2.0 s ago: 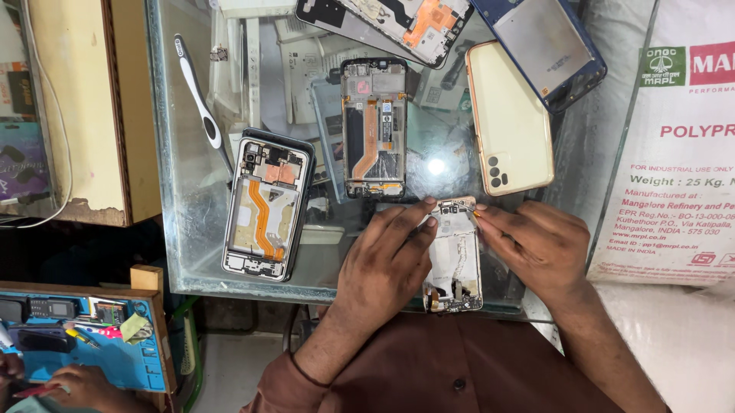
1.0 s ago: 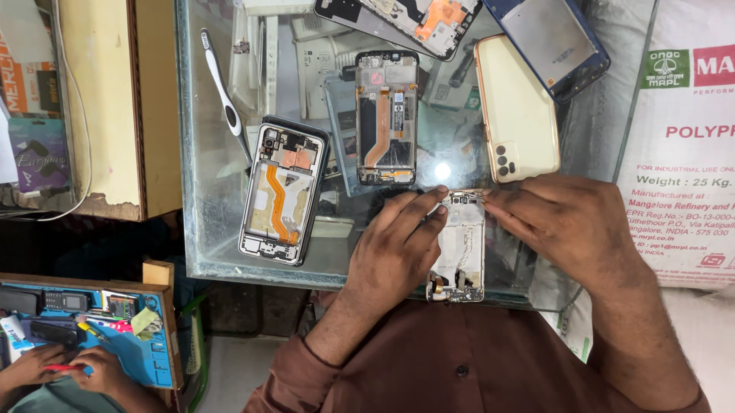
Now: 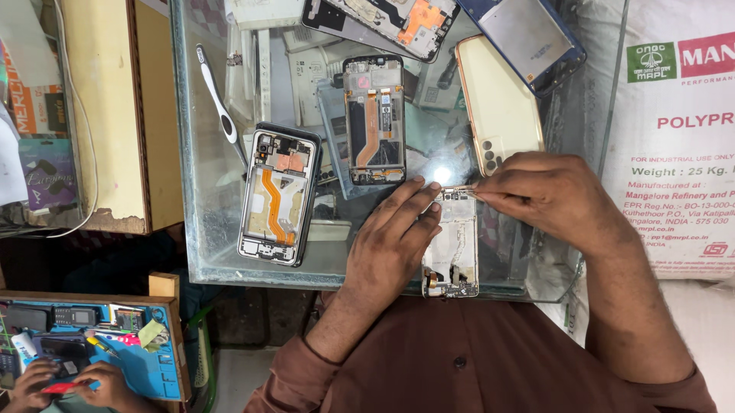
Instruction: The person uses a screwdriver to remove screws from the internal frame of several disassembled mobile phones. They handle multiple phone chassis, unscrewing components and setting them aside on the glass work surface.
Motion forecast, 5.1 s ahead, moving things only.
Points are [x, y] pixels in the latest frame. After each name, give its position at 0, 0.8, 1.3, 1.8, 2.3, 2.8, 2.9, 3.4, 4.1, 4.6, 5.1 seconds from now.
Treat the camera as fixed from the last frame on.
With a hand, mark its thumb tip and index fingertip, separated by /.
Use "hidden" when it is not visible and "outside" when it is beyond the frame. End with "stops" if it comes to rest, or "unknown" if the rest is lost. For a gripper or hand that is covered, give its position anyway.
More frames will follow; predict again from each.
orange precision screwdriver: [469, 189] [479, 199] [485, 205] stops
right hand: [480, 201]/[480, 188] [477, 216]/[489, 215] [472, 206]/[478, 200] [469, 206]/[474, 192] stops

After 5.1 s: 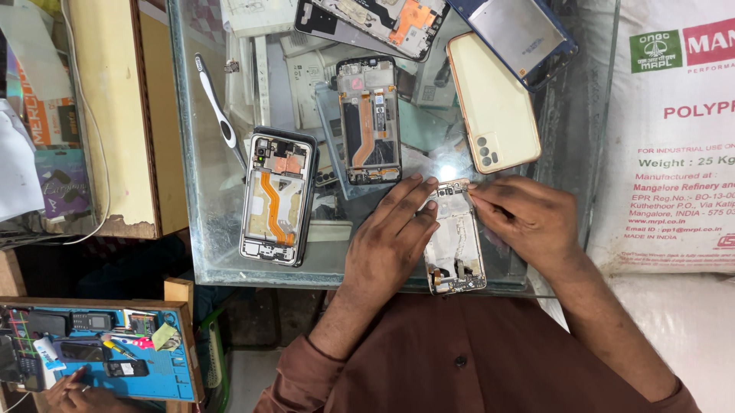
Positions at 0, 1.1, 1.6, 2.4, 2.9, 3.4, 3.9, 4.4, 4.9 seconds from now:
orange precision screwdriver: [486, 202] [465, 198] [467, 199] [462, 198] [472, 213] [472, 211] [472, 211] [466, 205] [453, 198]
right hand: [472, 200]/[476, 187] [463, 210]/[466, 197] [465, 206]/[468, 194] [462, 212]/[467, 201] [457, 205]/[460, 193] [458, 204]/[461, 195] [462, 207]/[467, 197] [460, 214]/[466, 201] [452, 210]/[462, 202]

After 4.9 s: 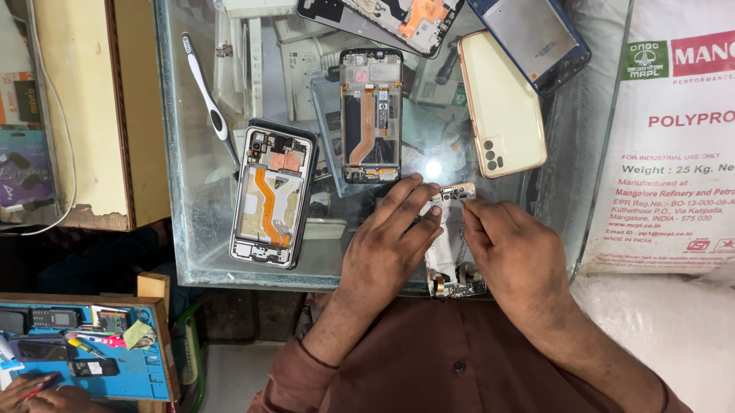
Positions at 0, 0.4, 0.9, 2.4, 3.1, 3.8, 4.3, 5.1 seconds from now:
orange precision screwdriver: [464, 203] [464, 204] [469, 206] [498, 218] [499, 214] [496, 208] [494, 207] [506, 231]
left hand: [438, 231]/[435, 215] [439, 231]/[436, 214] [442, 227]/[437, 217] [447, 217]/[450, 197] [449, 208]/[452, 193] [441, 203]/[439, 192] [440, 201]/[438, 192] outside
right hand: [463, 216]/[473, 208] [462, 213]/[471, 209] [463, 213]/[473, 206] [487, 217]/[494, 197] [490, 212]/[497, 194] [487, 208]/[495, 191] [486, 207]/[494, 194] [510, 268]/[500, 200]

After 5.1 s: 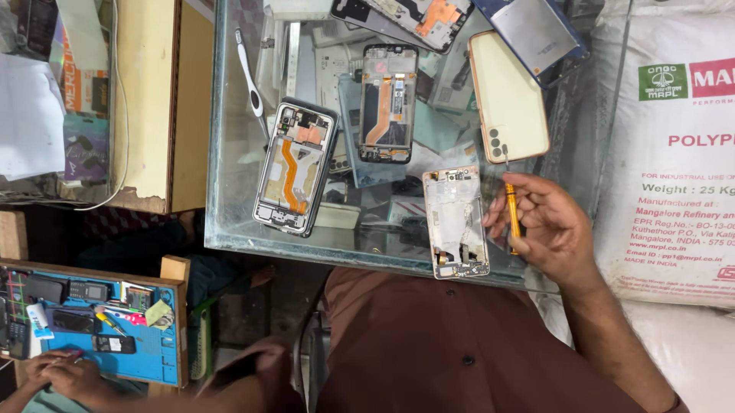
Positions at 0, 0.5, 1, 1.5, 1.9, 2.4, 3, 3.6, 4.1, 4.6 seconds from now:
orange precision screwdriver: [511, 204] [541, 221] [495, 226] [488, 231] [471, 234] [477, 231] [471, 218] [473, 222] [482, 226] [493, 222]
left hand: [193, 334]/[142, 307] [436, 236]/[422, 191] [440, 238]/[429, 185] [443, 238]/[436, 190] [443, 235]/[439, 190] [452, 241]/[444, 186] [453, 240]/[443, 186] [457, 245]/[447, 188] stops
right hand: [514, 238]/[507, 177] [511, 211]/[507, 200] [477, 209]/[481, 199] [470, 213]/[472, 203] [454, 220]/[454, 207] [452, 218]/[455, 200] [453, 204]/[463, 195] [453, 203]/[464, 201] [454, 212]/[464, 208] [468, 208]/[475, 199]

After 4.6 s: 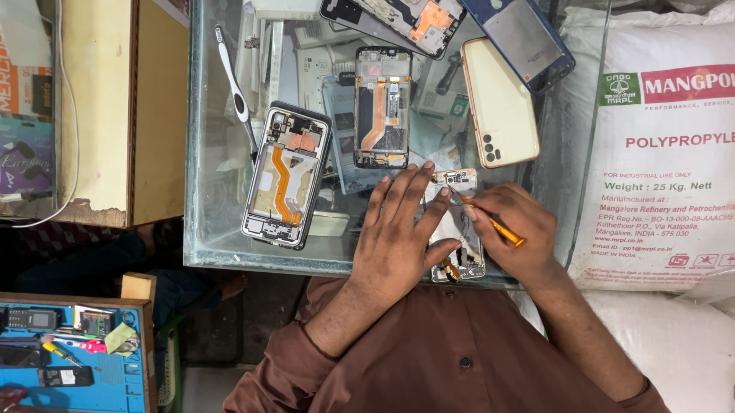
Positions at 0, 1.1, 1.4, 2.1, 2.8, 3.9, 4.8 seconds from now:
orange precision screwdriver: [493, 223] [474, 246] [474, 246] [498, 193] [466, 192] stops
right hand: [467, 209]/[474, 200] [449, 221]/[454, 204] [451, 221]/[454, 204] [498, 211]/[498, 173] [471, 201]/[470, 192] [473, 197]/[475, 191] [466, 196]/[475, 190]

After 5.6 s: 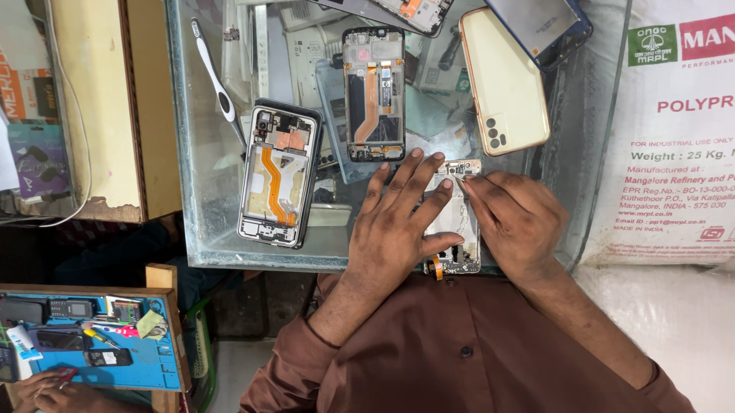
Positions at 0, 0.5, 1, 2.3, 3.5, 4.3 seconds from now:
orange precision screwdriver: [462, 184] [480, 164] [466, 186] [460, 187] stops
right hand: [466, 186]/[475, 183] [480, 175]/[490, 165] [468, 190]/[475, 185] [465, 194]/[468, 184] stops

